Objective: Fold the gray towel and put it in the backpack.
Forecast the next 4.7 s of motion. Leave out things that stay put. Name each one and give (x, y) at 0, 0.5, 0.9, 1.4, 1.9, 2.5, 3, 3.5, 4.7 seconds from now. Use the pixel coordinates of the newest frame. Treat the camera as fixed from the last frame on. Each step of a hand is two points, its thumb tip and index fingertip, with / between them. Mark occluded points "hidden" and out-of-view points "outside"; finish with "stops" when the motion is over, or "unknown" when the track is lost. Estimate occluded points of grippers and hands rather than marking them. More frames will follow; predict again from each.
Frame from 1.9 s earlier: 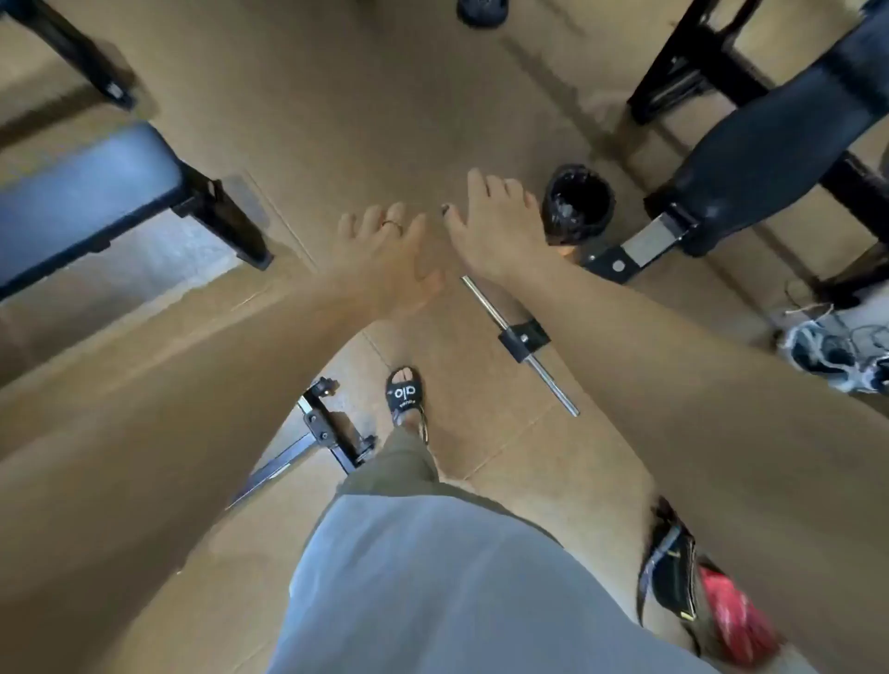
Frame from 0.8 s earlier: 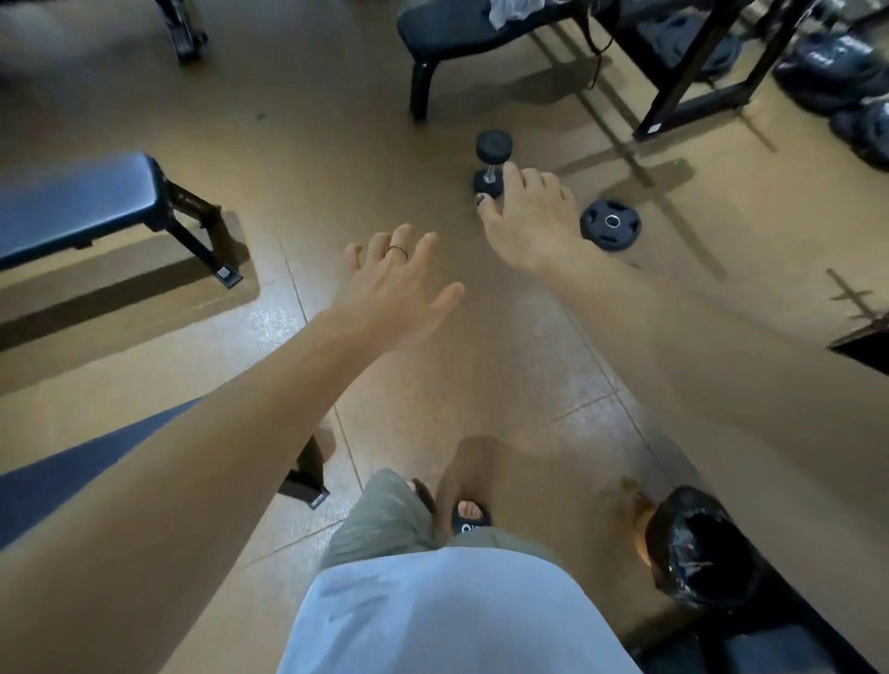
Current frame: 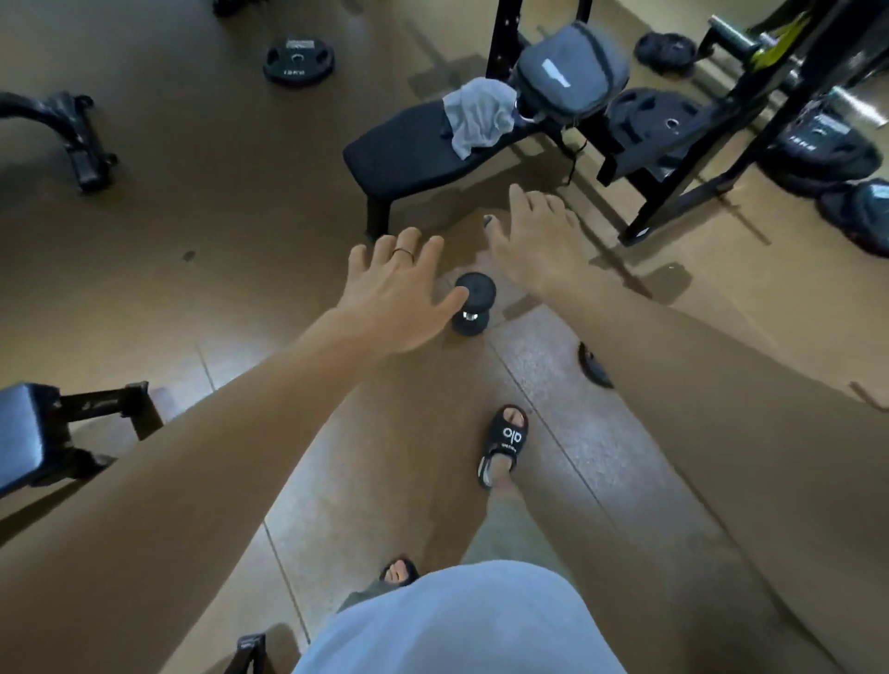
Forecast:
gray towel: (479, 113) (479, 113) (479, 113) (479, 113) (475, 125) (479, 109) (483, 114) (469, 89) (425, 86)
left hand: (463, 284)/(437, 234) (489, 78)/(467, 59) (456, 26)/(443, 16) (464, 59)/(451, 52) (468, 113)/(461, 107) (465, 76)/(466, 79) (468, 108)/(469, 110) (446, 92)/(452, 92) (382, 53)/(380, 55)
right hand: (494, 216)/(520, 186) (518, 52)/(533, 42) (483, 18)/(496, 17) (475, 58)/(484, 55) (481, 91)/(483, 94) (496, 79)/(497, 75) (512, 97)/(517, 91) (485, 42)/(483, 28) (458, 40)/(462, 38)

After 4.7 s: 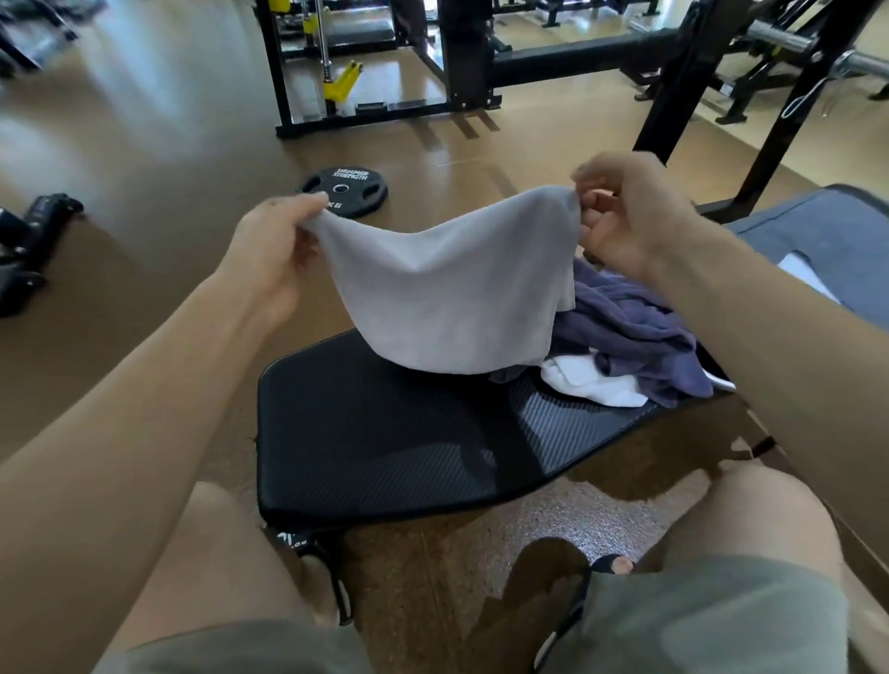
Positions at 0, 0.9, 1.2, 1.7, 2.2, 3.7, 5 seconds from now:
gray towel: (456, 289) (422, 358) (410, 304) (408, 280) (410, 287) (413, 431) (405, 422)
left hand: (329, 201)/(318, 207) (298, 314)/(306, 286) (287, 261)/(314, 245) (255, 200)/(264, 192) (275, 213)/(269, 212) (319, 380)/(322, 367) (288, 363)/(293, 362)
right hand: (570, 192)/(589, 188) (540, 323)/(527, 327) (540, 216)/(523, 209) (550, 184)/(544, 171) (526, 186)/(536, 181) (484, 336)/(480, 335) (466, 309)/(466, 310)

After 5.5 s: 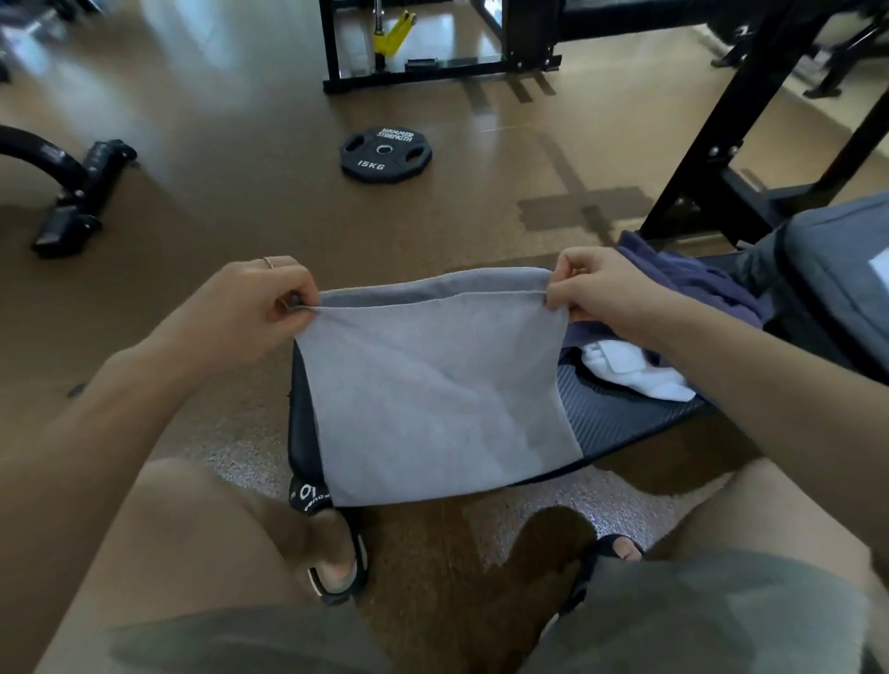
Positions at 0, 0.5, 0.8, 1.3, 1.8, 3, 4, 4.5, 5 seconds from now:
gray towel: (439, 389) (438, 387) (449, 347) (451, 313) (431, 309) (402, 177) (420, 388) (412, 358) (388, 177)
left hand: (307, 316)/(312, 315) (288, 302)/(294, 302) (281, 257)/(284, 255) (274, 233)/(278, 230) (259, 230)/(248, 214) (214, 94)/(230, 95) (297, 491)/(317, 489) (284, 389)/(275, 398) (196, 109)/(202, 106)
right hand: (550, 304)/(554, 293) (593, 297)/(592, 302) (625, 243)/(633, 256) (629, 216)/(651, 225) (615, 202)/(592, 212) (568, 55)/(555, 68) (578, 472)/(551, 448) (554, 368)/(554, 375) (545, 75)/(534, 80)

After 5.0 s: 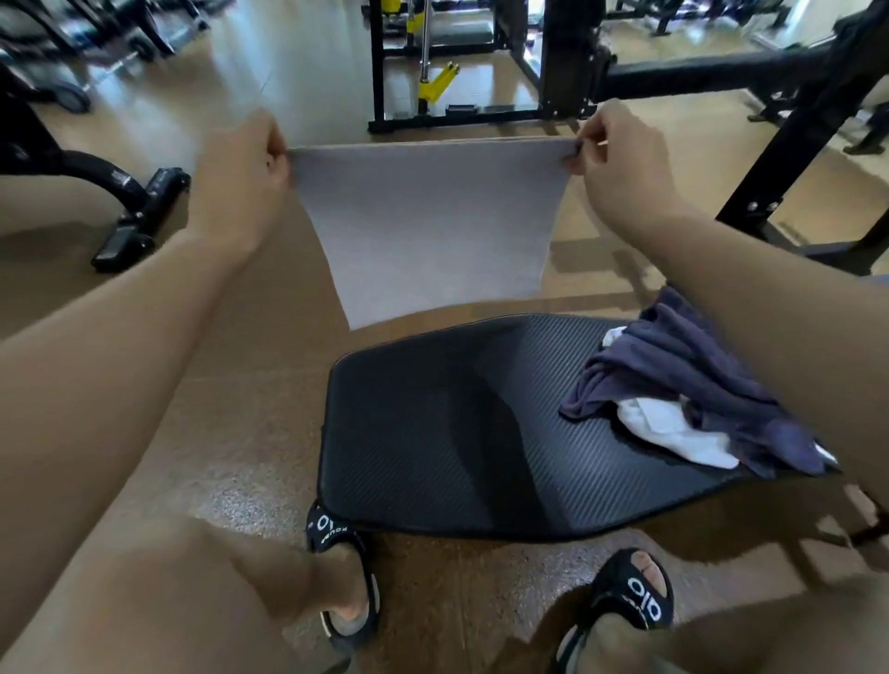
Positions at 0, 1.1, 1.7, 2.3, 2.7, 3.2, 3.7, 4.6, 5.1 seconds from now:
gray towel: (435, 225) (459, 398) (457, 394) (457, 397) (456, 417) stops
left hand: (270, 162)/(275, 159) (345, 498)/(353, 480) (403, 485)/(407, 479) (382, 476)/(399, 472) (362, 515)/(379, 516) (434, 404)/(422, 365) (423, 360)/(408, 329) (586, 513)/(572, 489) (573, 510)/(581, 494)
right hand: (595, 143)/(584, 147) (585, 471)/(575, 462) (490, 507)/(481, 456) (565, 463)/(556, 459) (581, 512)/(562, 501) (453, 410)/(459, 376) (481, 350)/(488, 323) (542, 327)/(541, 324) (538, 319)/(545, 325)

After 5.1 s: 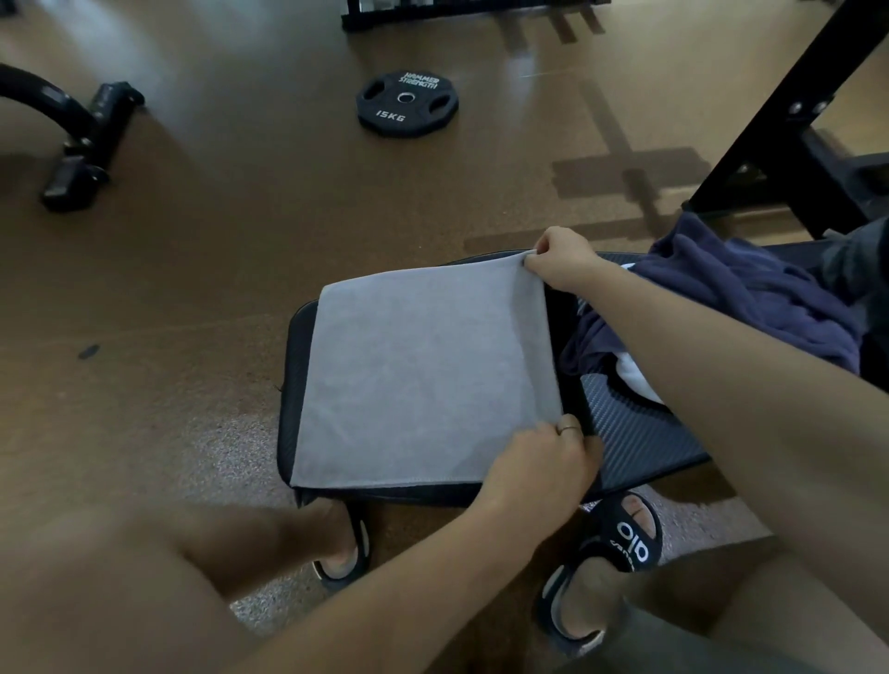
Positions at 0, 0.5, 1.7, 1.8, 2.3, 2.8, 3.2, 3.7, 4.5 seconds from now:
gray towel: (428, 375) (375, 386) (356, 389) (357, 390) (354, 390) (364, 388) (365, 387) (363, 386) (366, 366)
left hand: (560, 480)/(569, 462) (387, 453)/(403, 466) (295, 481)/(279, 474) (296, 481)/(282, 474) (293, 441)/(267, 452) (337, 284)/(327, 256) (346, 284)/(353, 271) (342, 281)/(343, 275) (333, 250)/(349, 246)
right hand: (530, 257)/(537, 265) (443, 234)/(440, 231) (341, 260)/(349, 269) (341, 264)/(349, 273) (365, 262)/(377, 262) (418, 283)/(422, 261) (425, 280)/(419, 275) (419, 280)/(421, 282) (434, 263)/(422, 254)

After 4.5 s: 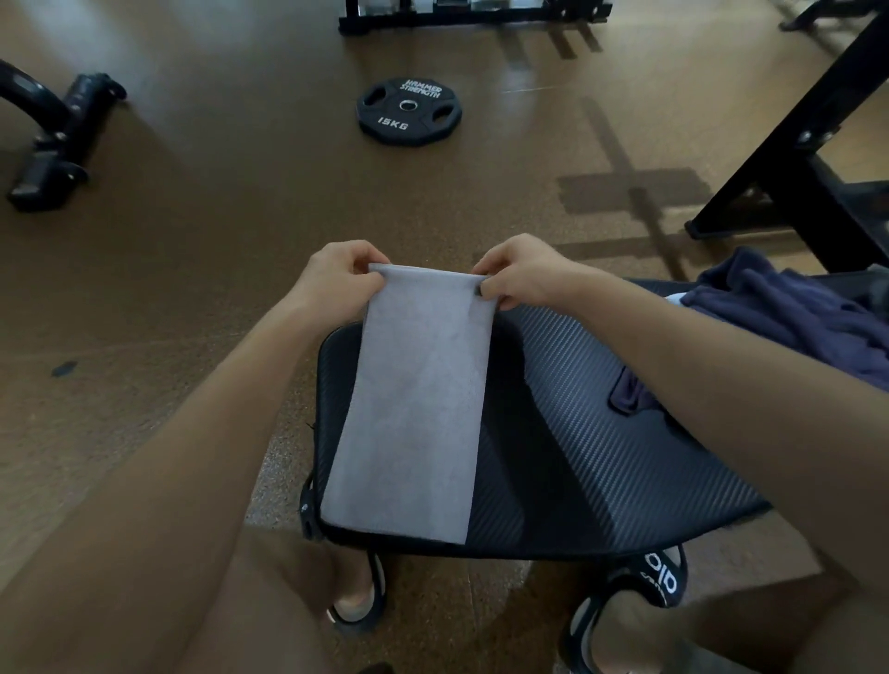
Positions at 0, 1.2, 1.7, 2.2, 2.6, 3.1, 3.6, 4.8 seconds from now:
gray towel: (417, 403) (518, 415) (525, 422) (524, 406) (517, 400) (514, 397) (509, 392) (499, 367)
left hand: (377, 274)/(393, 270) (464, 533)/(470, 538) (480, 533)/(492, 520) (471, 458)/(469, 467) (463, 442)/(469, 454) (463, 435)/(465, 449) (465, 458)/(481, 441) (458, 382)/(447, 381)
right hand: (485, 290)/(470, 279) (599, 511)/(585, 506) (611, 528)/(582, 499) (591, 443)/(592, 449) (581, 429)/(596, 434) (575, 425)/(597, 433) (580, 432)/(588, 436) (559, 367)/(569, 362)

